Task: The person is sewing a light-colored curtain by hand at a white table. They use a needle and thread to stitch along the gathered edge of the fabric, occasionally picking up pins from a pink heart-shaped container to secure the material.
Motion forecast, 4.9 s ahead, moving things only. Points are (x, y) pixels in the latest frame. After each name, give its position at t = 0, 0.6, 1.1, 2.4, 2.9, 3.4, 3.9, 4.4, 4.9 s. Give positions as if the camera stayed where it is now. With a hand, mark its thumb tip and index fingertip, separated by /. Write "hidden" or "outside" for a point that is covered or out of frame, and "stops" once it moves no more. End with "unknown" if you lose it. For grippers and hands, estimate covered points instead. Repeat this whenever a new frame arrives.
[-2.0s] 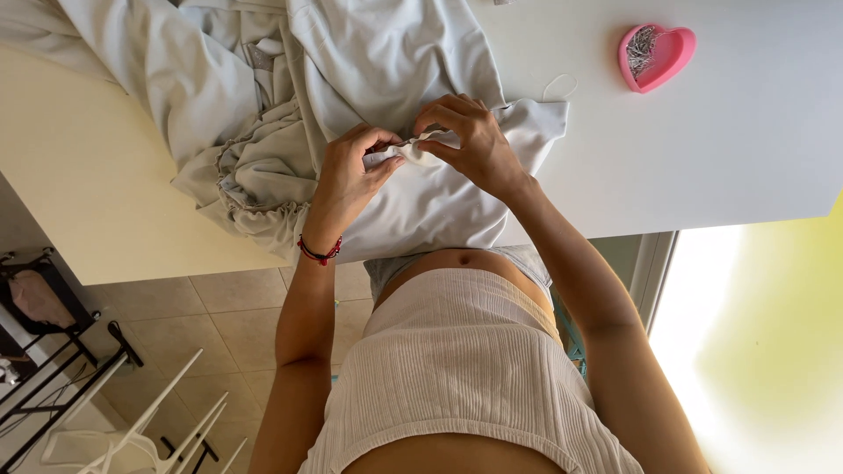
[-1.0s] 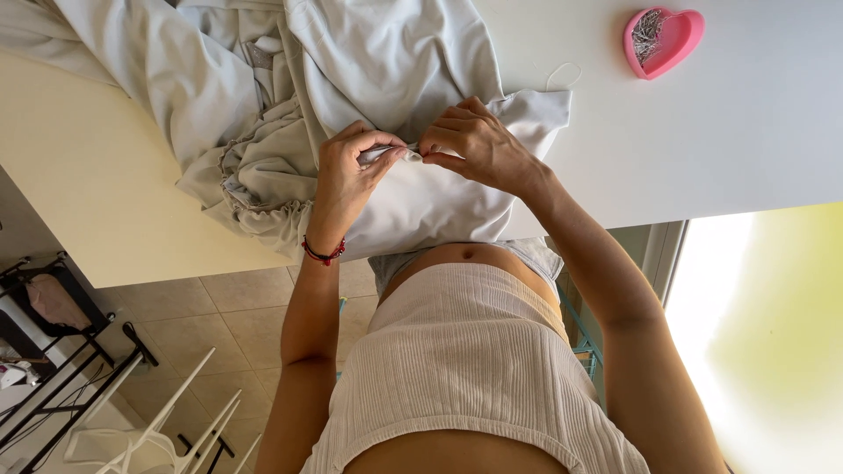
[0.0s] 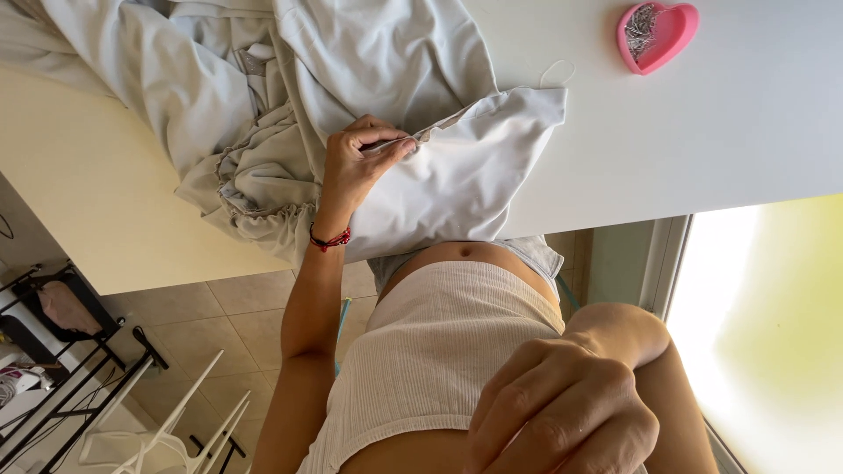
light grey curtain fabric: (316, 113) (320, 101) (322, 98) (322, 96) (321, 95) (323, 93) (333, 118) (343, 136) (372, 157)
left hand: (414, 146)/(412, 139) (413, 142)/(409, 138) (418, 140)/(417, 138) (424, 144)/(421, 138) (418, 144)/(404, 134) (421, 148)/(419, 120) (416, 198)/(427, 200) (469, 243)/(465, 214) (474, 194)/(474, 187)
right hand: outside (491, 376)/(466, 377) (417, 161)/(421, 161) (419, 153)/(421, 153) (421, 159)/(432, 156) (472, 115)/(468, 100) (526, 153)/(526, 160) (544, 189)/(543, 198) (476, 193)/(477, 186)

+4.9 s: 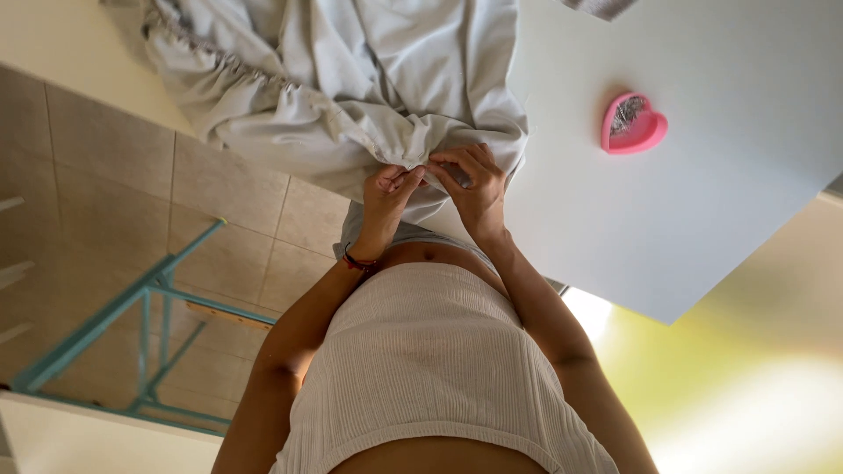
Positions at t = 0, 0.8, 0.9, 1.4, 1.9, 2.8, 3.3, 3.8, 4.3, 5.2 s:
light grey curtain fabric: (349, 66) (353, 89) (353, 90) (352, 88) (356, 92) (359, 95) (354, 87) (352, 80) (349, 74) outside
metal sewing pin: hidden hidden hidden hidden hidden (473, 178) (483, 177) (569, 180) hidden hidden
left hand: (423, 168)/(426, 162) (415, 165)/(415, 157) (416, 164)/(416, 157) (447, 186)/(437, 174) (450, 184)/(444, 178) (467, 196)/(464, 191) (485, 198)/(481, 195) (485, 198)/(482, 195) (395, 151)/(405, 128) (381, 98)/(392, 88)
right hand: (429, 164)/(434, 157) (423, 153)/(426, 154) (421, 156)/(423, 156) (452, 161)/(456, 160) (460, 177)/(460, 173) (478, 178)/(480, 174) (489, 182)/(490, 181) (588, 148)/(577, 144) (553, 177)/(577, 160) (554, 154)/(550, 149)

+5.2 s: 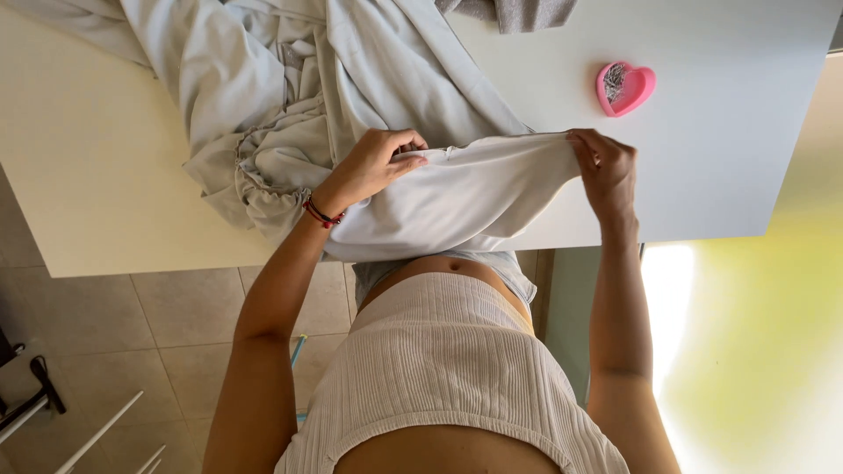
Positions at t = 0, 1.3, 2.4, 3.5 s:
light grey curtain fabric: (336, 118) (355, 101) (348, 115) (352, 116)
left hand: (424, 163)/(428, 152) (451, 135)/(450, 138) (437, 155)/(440, 145) (449, 147)/(448, 148)
right hand: (574, 139)/(568, 136) (448, 163)/(448, 167) (453, 146)/(458, 138) (470, 161)/(467, 159)

